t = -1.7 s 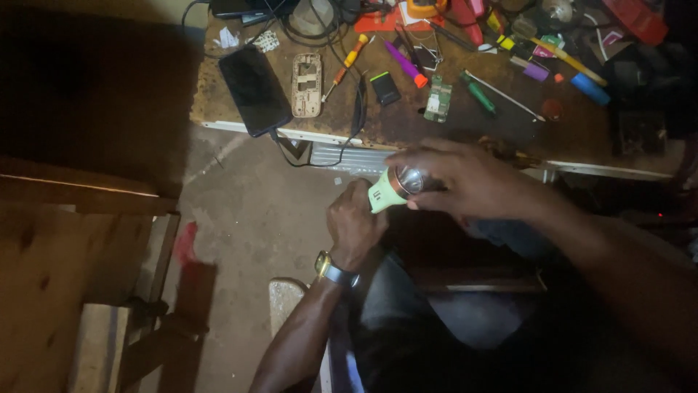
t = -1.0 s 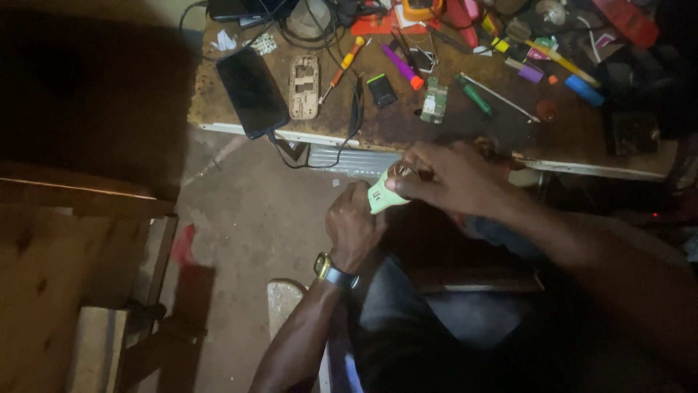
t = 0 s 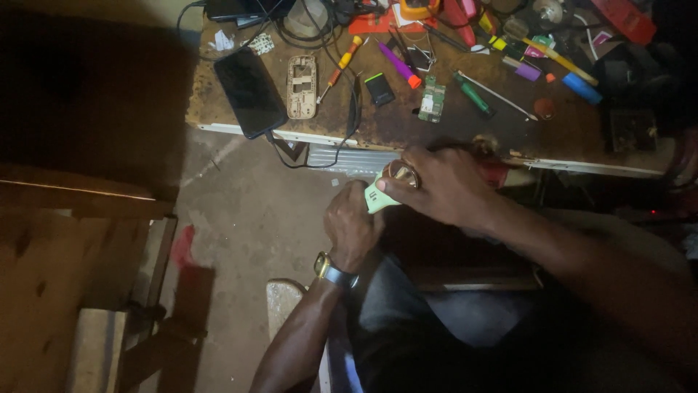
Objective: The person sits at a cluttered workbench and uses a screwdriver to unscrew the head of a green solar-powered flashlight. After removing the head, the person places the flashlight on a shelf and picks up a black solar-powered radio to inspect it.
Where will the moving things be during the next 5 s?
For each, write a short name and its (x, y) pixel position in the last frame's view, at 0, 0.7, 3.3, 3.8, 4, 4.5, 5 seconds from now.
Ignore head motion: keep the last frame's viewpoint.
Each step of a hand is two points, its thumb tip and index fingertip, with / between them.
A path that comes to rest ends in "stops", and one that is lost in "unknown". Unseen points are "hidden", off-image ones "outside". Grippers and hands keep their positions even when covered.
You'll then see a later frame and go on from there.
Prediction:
pale green flashlight: (384, 191) (382, 194) (190, 93) outside hidden hidden hidden
left hand: (377, 201)/(367, 196) (382, 198)/(371, 197) (221, 92)/(196, 78) outside unknown
right hand: (382, 186)/(406, 168) (393, 213)/(383, 168) unknown

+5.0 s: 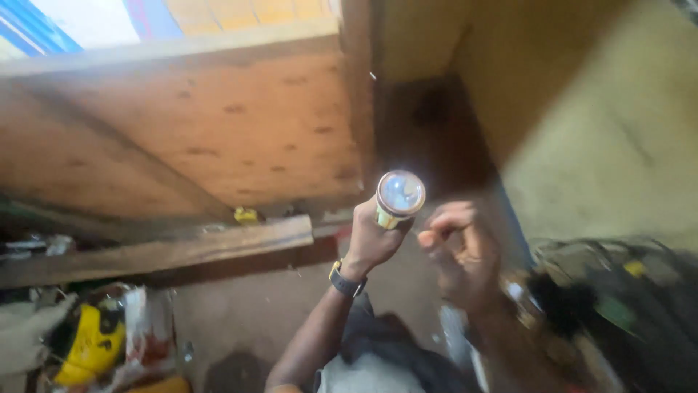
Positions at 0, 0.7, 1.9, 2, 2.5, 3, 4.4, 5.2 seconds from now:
pale green flashlight: (397, 200) (270, 119) (200, 133) (197, 129) (239, 99) (296, 67) (60, 200) outside
left hand: (410, 213)/(402, 207) (303, 140)/(293, 127) (230, 145)/(225, 149) (236, 153)/(228, 148) (269, 108)/(237, 83) (321, 83)/(316, 86) (123, 186)/(128, 194) outside
right hand: (422, 235)/(433, 229) (256, 129)/(237, 112) (187, 139)/(171, 135) (181, 128)/(165, 128) (235, 110)/(216, 102) (285, 67)/(269, 61) outside/(20, 185) outside

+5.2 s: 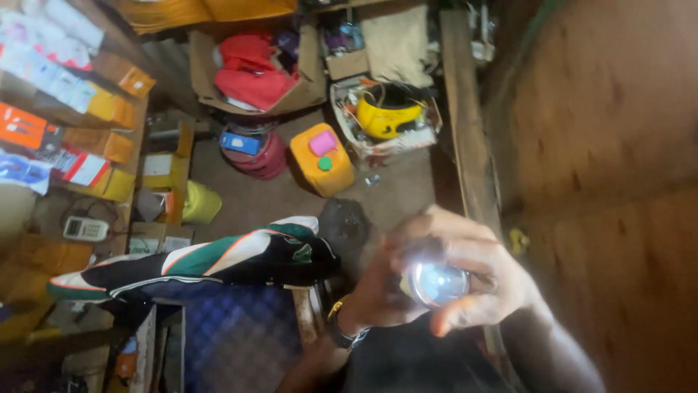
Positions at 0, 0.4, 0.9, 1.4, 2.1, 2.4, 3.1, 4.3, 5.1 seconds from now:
pale green flashlight: (432, 283) (419, 157) (360, 62) (230, 13) outside outside outside outside outside
left hand: (455, 294)/(452, 254) (415, 178)/(413, 148) (360, 83)/(364, 85) outside/(240, 2) outside outside outside outside outside
right hand: (441, 336)/(395, 268) (395, 146)/(388, 135) (330, 29)/(325, 24) outside outside outside outside outside outside

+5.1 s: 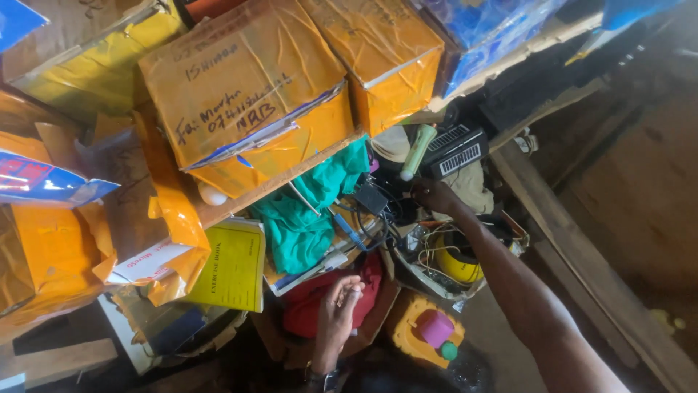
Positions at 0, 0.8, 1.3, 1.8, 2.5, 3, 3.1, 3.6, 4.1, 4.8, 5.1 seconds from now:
pale green flashlight: (418, 152) (419, 159) (397, 195) (406, 194) (410, 165) (399, 168) stops
left hand: (356, 288)/(360, 279) (374, 279)/(376, 272) (381, 280)/(382, 272) (388, 279)/(390, 274) (397, 282)/(398, 275) (406, 283)/(407, 278) (403, 279)/(405, 271) (426, 283)/(426, 273) (465, 302)/(462, 290) (491, 332)/(490, 321) (462, 328)/(463, 316)
right hand: (417, 194)/(410, 186) (416, 181)/(417, 176) (404, 218)/(403, 208) (421, 209)/(417, 201) (401, 193)/(414, 176) (420, 207)/(414, 203) (431, 211)/(424, 208) (454, 251)/(445, 247) (491, 262)/(482, 259) (530, 287)/(522, 284) (501, 289)/(494, 286)

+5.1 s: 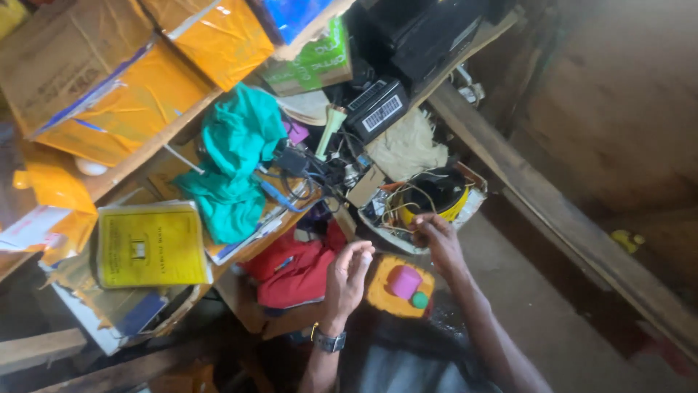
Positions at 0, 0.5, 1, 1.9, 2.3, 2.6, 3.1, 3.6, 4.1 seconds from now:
black solar-powered radio: (375, 109) (375, 109) (375, 109) (388, 101) (385, 102) (383, 104) (386, 105) (385, 97) (378, 104)
left hand: (368, 254)/(371, 245) (355, 250)/(356, 238) (413, 183)/(408, 173) (393, 94)/(375, 68) (389, 93)/(376, 62) (393, 68)/(371, 40) (383, 64)/(366, 39) (398, 91)/(386, 77) (374, 122)/(368, 113)
right hand: (419, 221)/(415, 220) (397, 233)/(395, 232) (440, 173)/(436, 175) (402, 103)/(412, 100) (400, 96)/(412, 99) (399, 89)/(410, 99) (402, 86)/(410, 101) (404, 66)/(408, 91) (403, 69)/(403, 93)

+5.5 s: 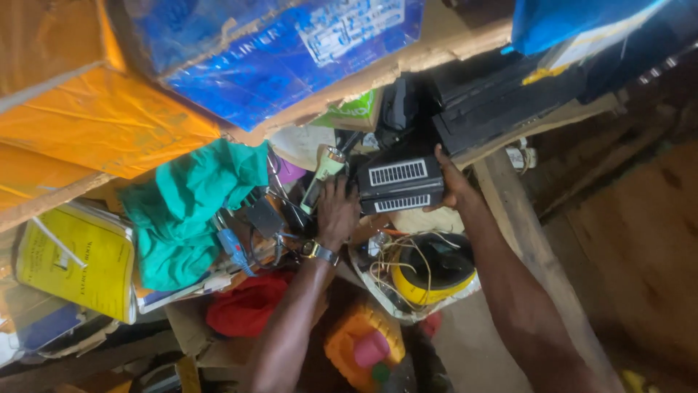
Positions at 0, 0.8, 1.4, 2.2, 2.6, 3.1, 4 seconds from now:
black solar-powered radio: (399, 182) (408, 192) (442, 238) (426, 298) (400, 344) outside outside
left hand: (357, 202)/(355, 187) (360, 212)/(362, 195) (360, 220)/(365, 205) (326, 351)/(333, 236) outside/(288, 265) outside/(261, 296) outside/(239, 324)
right hand: (438, 145)/(415, 173) (447, 179)/(431, 186) (488, 234)/(465, 236) (499, 334)/(474, 275) outside/(454, 293) outside/(471, 303) outside/(438, 326)

